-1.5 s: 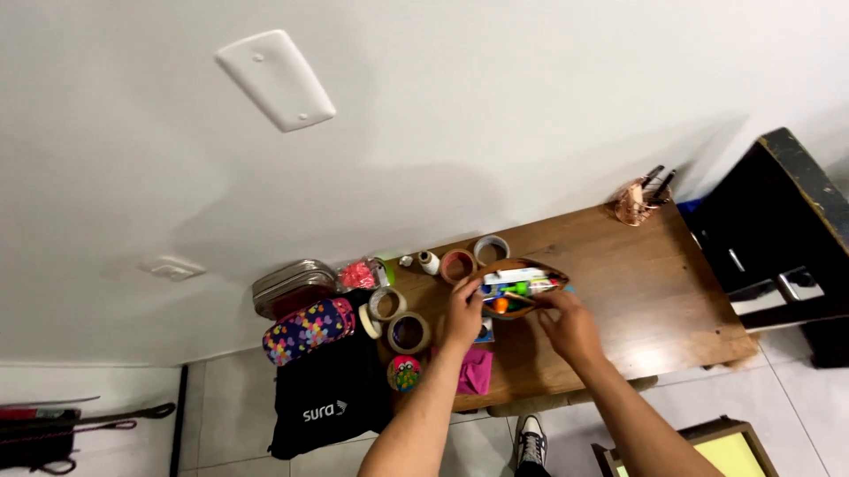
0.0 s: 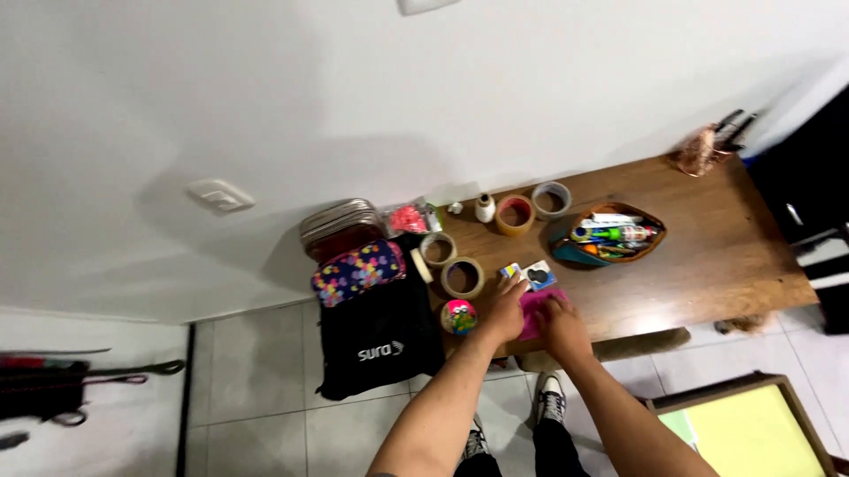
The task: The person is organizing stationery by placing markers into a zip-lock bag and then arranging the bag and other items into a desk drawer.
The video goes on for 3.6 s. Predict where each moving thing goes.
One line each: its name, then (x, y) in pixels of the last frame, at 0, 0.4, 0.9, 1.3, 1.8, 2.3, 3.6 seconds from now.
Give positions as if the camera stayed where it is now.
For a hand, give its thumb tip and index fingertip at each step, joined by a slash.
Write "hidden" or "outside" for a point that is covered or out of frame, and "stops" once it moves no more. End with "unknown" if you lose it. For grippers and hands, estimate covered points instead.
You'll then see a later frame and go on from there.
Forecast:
small white, yellow and blue box: (509, 272) (521, 274) (518, 275) (500, 298) (559, 393) outside outside
small blue and white box with dark window: (539, 276) (541, 267) (544, 264) (521, 295) (580, 369) outside outside
left hand: (518, 304)/(526, 283) (521, 290)/(519, 278) (525, 281)/(510, 262) (514, 300)/(500, 277) (552, 416)/(564, 364) outside outside
right hand: (535, 313)/(541, 303) (541, 290)/(534, 268) (542, 282)/(558, 255) (510, 318)/(512, 277) (557, 382)/(581, 358) outside outside

